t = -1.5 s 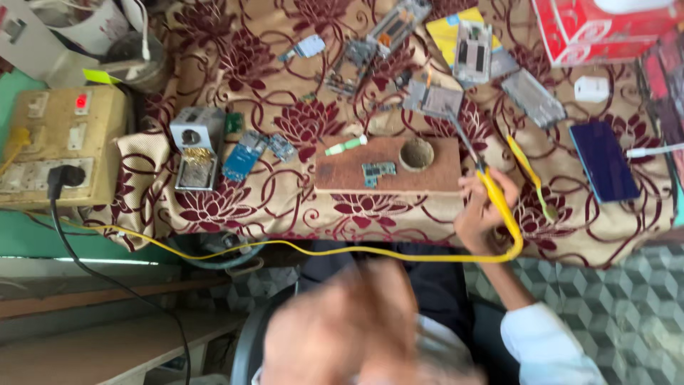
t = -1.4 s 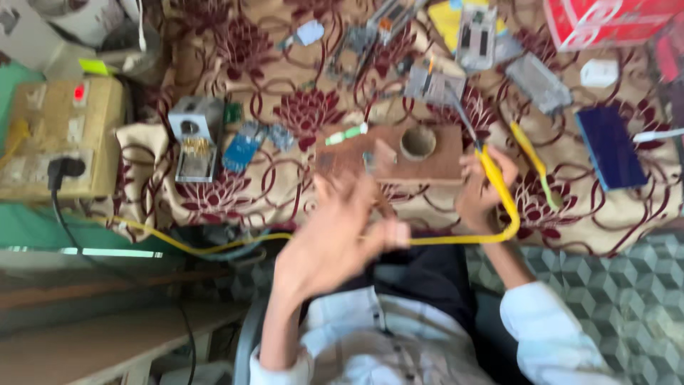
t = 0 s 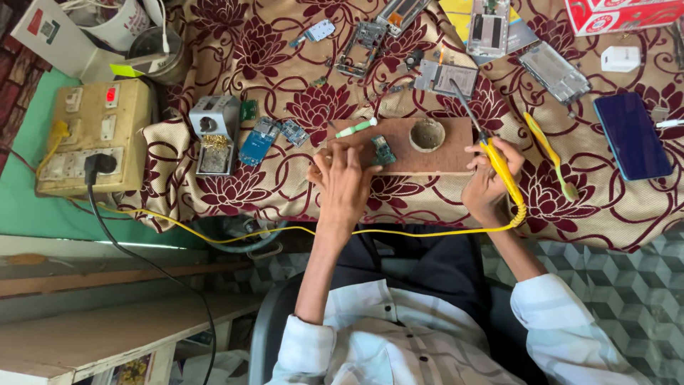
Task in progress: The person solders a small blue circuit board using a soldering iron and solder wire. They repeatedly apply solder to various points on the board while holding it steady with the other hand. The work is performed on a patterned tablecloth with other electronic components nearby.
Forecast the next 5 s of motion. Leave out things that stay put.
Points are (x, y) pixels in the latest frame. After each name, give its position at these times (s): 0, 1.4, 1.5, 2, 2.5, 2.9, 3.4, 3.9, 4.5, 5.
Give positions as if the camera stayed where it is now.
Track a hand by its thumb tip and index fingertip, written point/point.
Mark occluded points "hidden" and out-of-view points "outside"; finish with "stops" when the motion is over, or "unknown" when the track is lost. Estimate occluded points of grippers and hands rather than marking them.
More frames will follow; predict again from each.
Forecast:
yellow soldering iron: (493, 154) (490, 166) (491, 164) (488, 163) (493, 159) (503, 158) (483, 165) (493, 157) (478, 164) (466, 163)
green screwdriver with white cap: (353, 129) (386, 140) (382, 138) (333, 151) (341, 157) (340, 157) (341, 155) (337, 155) (347, 142) (345, 156)
left hand: (376, 169)/(358, 152) (380, 137)/(387, 127) (376, 141)/(383, 130) (324, 153)/(328, 143) (335, 155)/(335, 146) (337, 157)/(337, 148) (338, 156)/(339, 147) (336, 155)/(336, 145) (344, 143)/(345, 135) (340, 156)/(343, 152)
right hand: (484, 153)/(496, 140) (484, 158)/(494, 145) (482, 161)/(489, 147) (483, 162)/(493, 149) (492, 164)/(496, 148) (519, 155)/(510, 151) (482, 159)/(481, 155) (487, 159)/(498, 147) (473, 167)/(485, 158) (469, 170)/(473, 154)

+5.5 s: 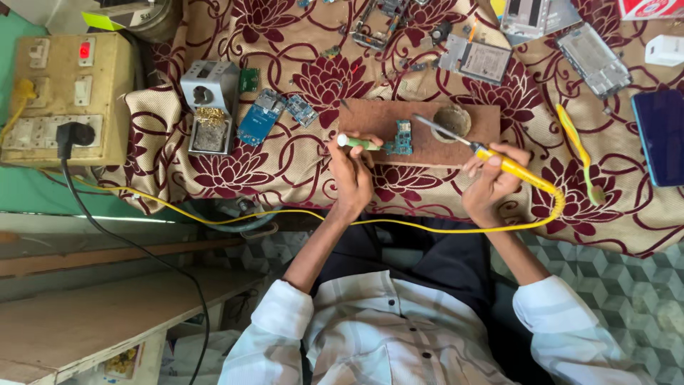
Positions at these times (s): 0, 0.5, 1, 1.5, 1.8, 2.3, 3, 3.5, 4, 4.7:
yellow soldering iron: (488, 156) (484, 158) (482, 159) (476, 159) (476, 157) (481, 158) (481, 157) (482, 159) (471, 158) (452, 96)
right hand: (494, 157)/(494, 146) (491, 161)/(491, 149) (488, 161)/(489, 152) (481, 158)/(484, 151) (477, 157)/(479, 150) (488, 158)/(488, 152) (488, 156)/(489, 151) (486, 158)/(488, 153) (472, 157)/(479, 152) (439, 90)/(450, 104)

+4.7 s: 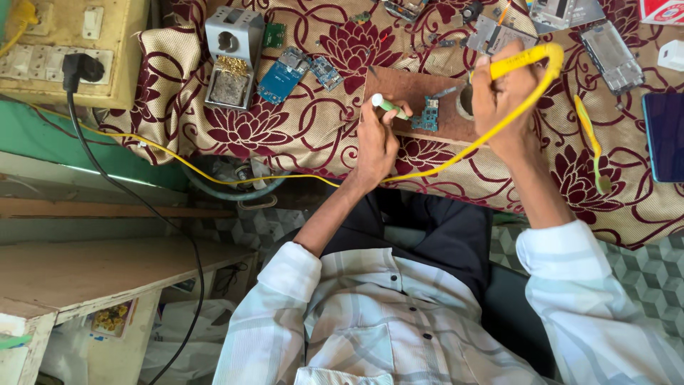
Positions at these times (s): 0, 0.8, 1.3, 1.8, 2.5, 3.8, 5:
yellow soldering iron: (494, 70) (474, 66) (506, 68) (502, 56) (522, 87) (568, 135) (567, 155)
green screwdriver with white cap: (391, 107) (394, 111) (394, 107) (433, 103) (394, 96) (392, 90) (431, 80)
left hand: (385, 117)/(387, 98) (386, 120)/(393, 101) (389, 110)/(393, 98) (420, 117)/(433, 97) (385, 107)/(394, 91) (387, 94)/(393, 82) (420, 89)/(431, 71)
right hand: (482, 62)/(491, 78) (456, 59)/(464, 77) (487, 57)/(497, 82) (481, 48)/(495, 69) (506, 73)/(514, 100) (582, 128)/(575, 136) (569, 168)/(574, 150)

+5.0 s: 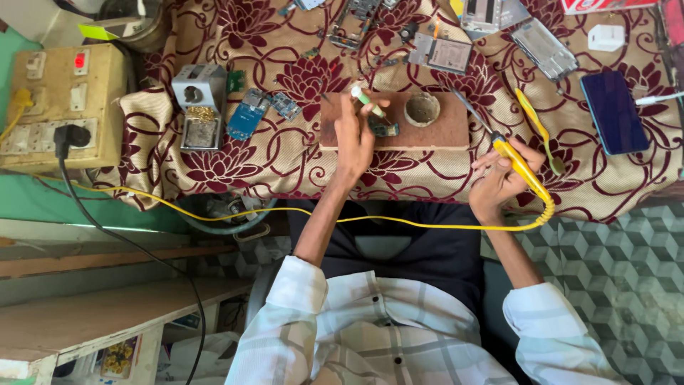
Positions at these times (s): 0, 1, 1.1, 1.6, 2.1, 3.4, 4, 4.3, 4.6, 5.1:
yellow soldering iron: (506, 150) (505, 125) (502, 128) (478, 141) (481, 146) (473, 153) (470, 153) (469, 154) (469, 155) (461, 171)
green screwdriver with white cap: (369, 104) (347, 124) (346, 126) (337, 124) (345, 131) (345, 133) (348, 133) (347, 133) (349, 133) (353, 132)
left hand: (362, 112)/(366, 96) (342, 127)/(345, 117) (340, 128)/(343, 117) (337, 128)/(336, 118) (341, 135)/(340, 121) (343, 139)/(342, 126) stops
right hand: (508, 161)/(513, 144) (526, 129)/(511, 116) (521, 131)/(506, 120) (486, 149)/(483, 138) (487, 145)/(484, 139) (487, 145)/(473, 150) (481, 150)/(471, 145) (481, 152)/(472, 147) (481, 152)/(473, 147) (464, 164)/(466, 161)

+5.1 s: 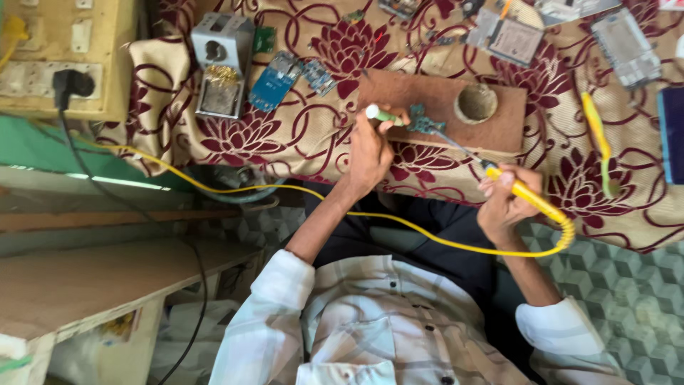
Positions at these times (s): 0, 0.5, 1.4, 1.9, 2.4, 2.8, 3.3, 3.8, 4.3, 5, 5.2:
yellow soldering iron: (501, 178) (496, 170) (501, 153) (506, 113) (492, 117) (503, 108) (497, 167) (551, 143) (541, 139) (514, 153) (508, 153)
right hand: (507, 171)/(508, 167) (498, 160)/(498, 164) (503, 142)/(503, 156) (491, 96)/(506, 129) (483, 98)/(497, 124) (492, 92)/(503, 122) (486, 166)/(491, 156) (555, 139)/(559, 137) (550, 133)/(547, 135) (516, 161)/(522, 147) (519, 163)/(514, 146)

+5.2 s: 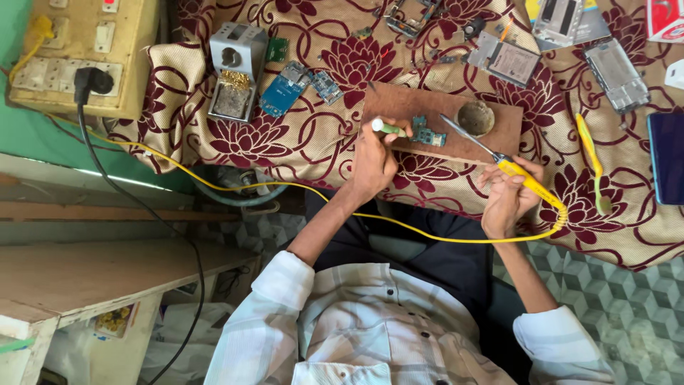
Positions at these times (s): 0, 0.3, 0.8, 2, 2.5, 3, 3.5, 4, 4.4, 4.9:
yellow soldering iron: (509, 168) (504, 173) (497, 176) (494, 153) (488, 119) (482, 107) (562, 159) (553, 152) (501, 179) (491, 174)
right hand: (519, 177)/(515, 161) (512, 177)/(506, 163) (501, 177)/(496, 164) (491, 146)/(492, 152) (470, 112)/(486, 135) (461, 102)/(475, 116) (569, 149)/(562, 159) (554, 143)/(548, 150) (497, 182)/(506, 168) (488, 177)/(493, 162)

